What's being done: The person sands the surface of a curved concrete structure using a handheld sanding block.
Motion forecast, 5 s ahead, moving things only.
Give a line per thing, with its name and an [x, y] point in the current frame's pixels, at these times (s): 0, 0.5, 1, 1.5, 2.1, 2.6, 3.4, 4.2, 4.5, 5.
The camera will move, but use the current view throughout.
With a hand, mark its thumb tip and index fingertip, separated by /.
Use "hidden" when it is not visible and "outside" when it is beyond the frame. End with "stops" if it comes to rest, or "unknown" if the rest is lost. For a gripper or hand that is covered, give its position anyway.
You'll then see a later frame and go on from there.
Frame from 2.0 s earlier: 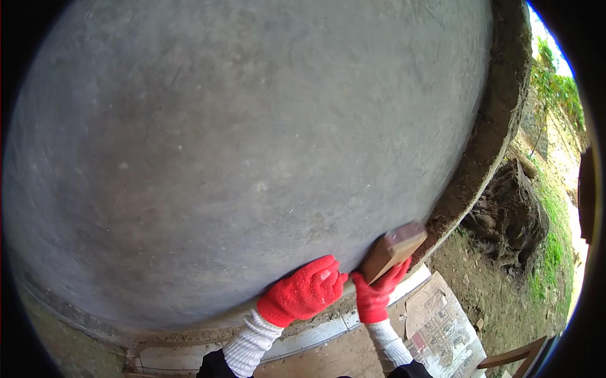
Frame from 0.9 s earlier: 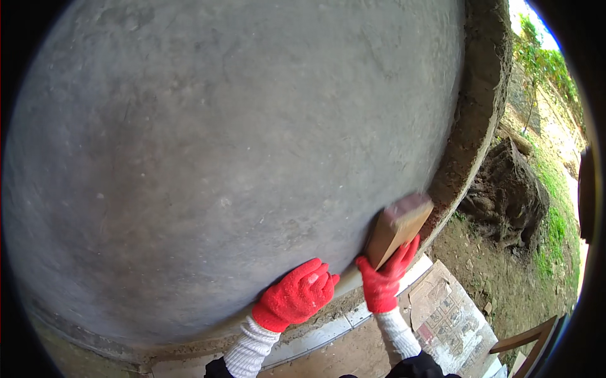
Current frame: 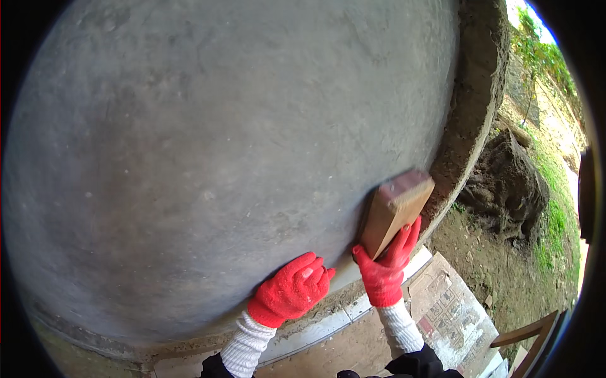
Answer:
wooden sanding block: [396, 211] [388, 229] [376, 256] [392, 240] [391, 204] [385, 138] [355, 231] [364, 250] [357, 194] [355, 187]
left hand: [323, 272]/[320, 271] [325, 272]/[324, 270] [328, 271]/[329, 268] [339, 270]/[335, 267] [324, 281]/[317, 279] [304, 268]/[310, 260] [290, 272]/[307, 257] [290, 271]/[310, 257] [283, 271]/[301, 254] [286, 271]/[304, 255]
right hand: [350, 250]/[405, 222] [351, 259]/[400, 234] [346, 275]/[389, 257] [364, 262]/[410, 236] [355, 236]/[409, 212] [351, 192]/[401, 159] [336, 258]/[365, 242] [336, 264]/[373, 250] [341, 231]/[373, 206] [338, 229]/[375, 199]

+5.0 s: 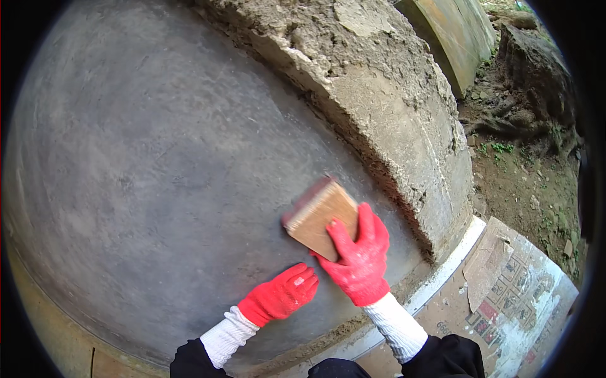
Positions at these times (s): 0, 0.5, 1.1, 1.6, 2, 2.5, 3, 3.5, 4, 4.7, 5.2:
wooden sanding block: [323, 218] [360, 243] [356, 246] [384, 267] [333, 227] [313, 216] [339, 229] [363, 245] [381, 270] [371, 261] [368, 254]
right hand: [328, 254]/[338, 224] [348, 269]/[364, 246] [349, 273]/[362, 250] [372, 286]/[388, 269] [338, 263]/[352, 237] [324, 257]/[330, 225] [335, 261]/[353, 235] [353, 271]/[368, 249] [367, 287]/[386, 271] [363, 282]/[376, 262] [355, 274]/[373, 257]

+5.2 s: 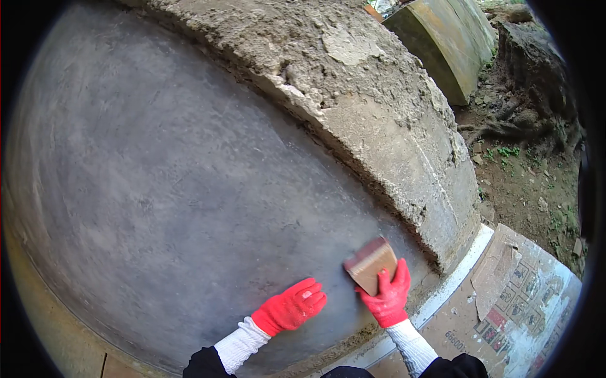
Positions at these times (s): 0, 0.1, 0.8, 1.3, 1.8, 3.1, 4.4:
wooden sanding block: [371, 266] [379, 270] [381, 265] [372, 264] [327, 247] [339, 246] [379, 275]
right hand: [360, 286]/[376, 269] [366, 289]/[383, 273] [363, 284]/[386, 265] [360, 286]/[379, 266] [335, 278]/[342, 252] [341, 277]/[355, 252] [367, 301]/[390, 277]

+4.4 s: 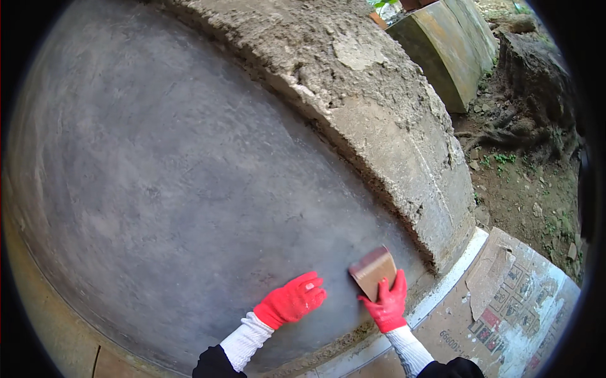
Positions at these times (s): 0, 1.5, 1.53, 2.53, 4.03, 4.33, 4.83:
wooden sanding block: [373, 272] [368, 215] [360, 202] [404, 244] [377, 230] [389, 232] [407, 245]
left hand: [313, 300]/[322, 293] [351, 281]/[341, 280] [352, 281]/[341, 279] [360, 280]/[350, 277] [353, 283]/[339, 279] [358, 283]/[343, 278] [356, 284]/[348, 279]
right hand: [361, 298]/[383, 274] [364, 250]/[371, 215] [359, 244]/[363, 208] [390, 268]/[411, 244] [372, 258]/[380, 236] [381, 258]/[398, 231] [400, 263]/[419, 241]

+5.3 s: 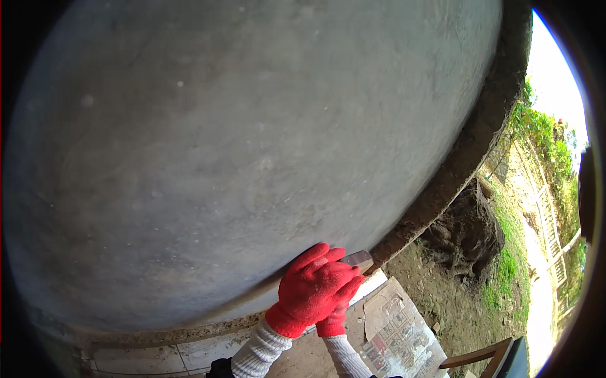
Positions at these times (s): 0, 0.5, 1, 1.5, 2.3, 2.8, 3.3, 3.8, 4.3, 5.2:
wooden sanding block: [352, 267] [358, 265] [363, 250] [380, 221] [349, 267] [348, 266] [358, 257] [374, 231] [389, 210] [361, 260]
left hand: [355, 277]/[356, 269] [353, 277]/[358, 269] [348, 275]/[353, 268] [347, 275]/[351, 267] [347, 274]/[345, 270] [350, 273]/[345, 270] [350, 270]/[341, 272] [345, 271]/[337, 270] [346, 272]/[337, 270] [359, 278]/[348, 276]
right hand: [336, 278]/[361, 265] [338, 275]/[371, 267] [341, 265]/[373, 254] [340, 243]/[397, 227] [318, 276]/[361, 265] [353, 272]/[361, 262] [325, 266]/[372, 258] [333, 249]/[386, 233] [348, 236]/[402, 215] [330, 276]/[365, 264]

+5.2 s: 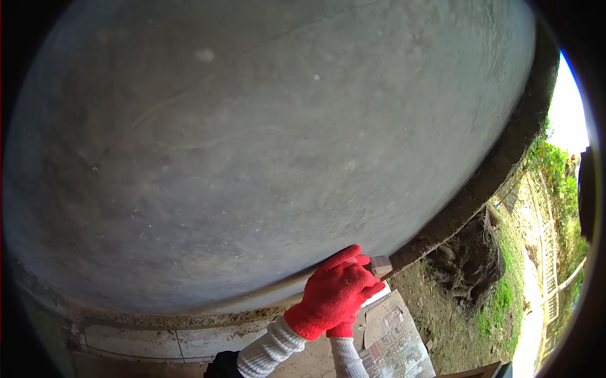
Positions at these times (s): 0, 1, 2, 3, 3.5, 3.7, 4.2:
wooden sanding block: [375, 270] [380, 271] [394, 250] [408, 228] [403, 234] [398, 249] [404, 232]
right hand: [344, 282]/[378, 274] [341, 282]/[384, 271] [354, 259]/[400, 253] [370, 247]/[421, 236] [364, 254]/[415, 244] [354, 259]/[404, 252] [366, 250]/[414, 242]

